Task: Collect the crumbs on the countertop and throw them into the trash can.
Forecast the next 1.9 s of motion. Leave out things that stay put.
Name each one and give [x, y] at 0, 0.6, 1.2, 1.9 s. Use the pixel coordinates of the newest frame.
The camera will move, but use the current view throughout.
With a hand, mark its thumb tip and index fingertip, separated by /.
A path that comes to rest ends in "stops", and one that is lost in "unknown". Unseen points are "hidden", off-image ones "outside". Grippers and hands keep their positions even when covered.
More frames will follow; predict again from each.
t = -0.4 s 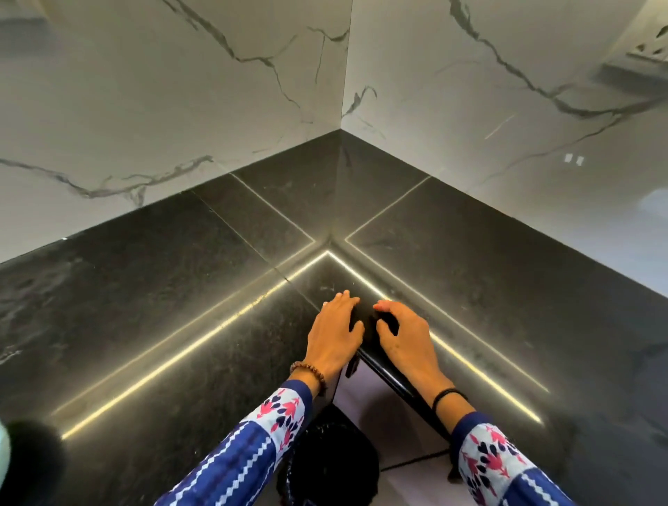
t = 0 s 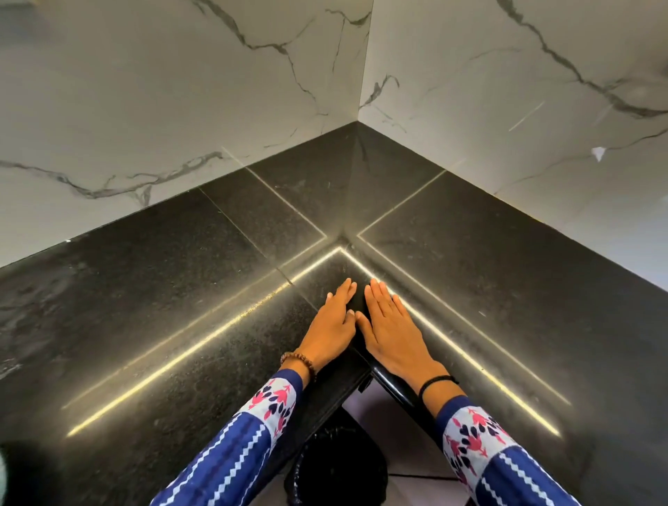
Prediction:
small bunch of crumbs: hidden hidden [369, 430] [406, 474]
left hand: [351, 312]/[349, 279] [358, 332]/[363, 301] [366, 438]/[377, 422] [390, 476]/[397, 468]
right hand: [362, 315]/[369, 285] [372, 352]/[377, 323] [373, 445]/[371, 428] [410, 485]/[411, 485]

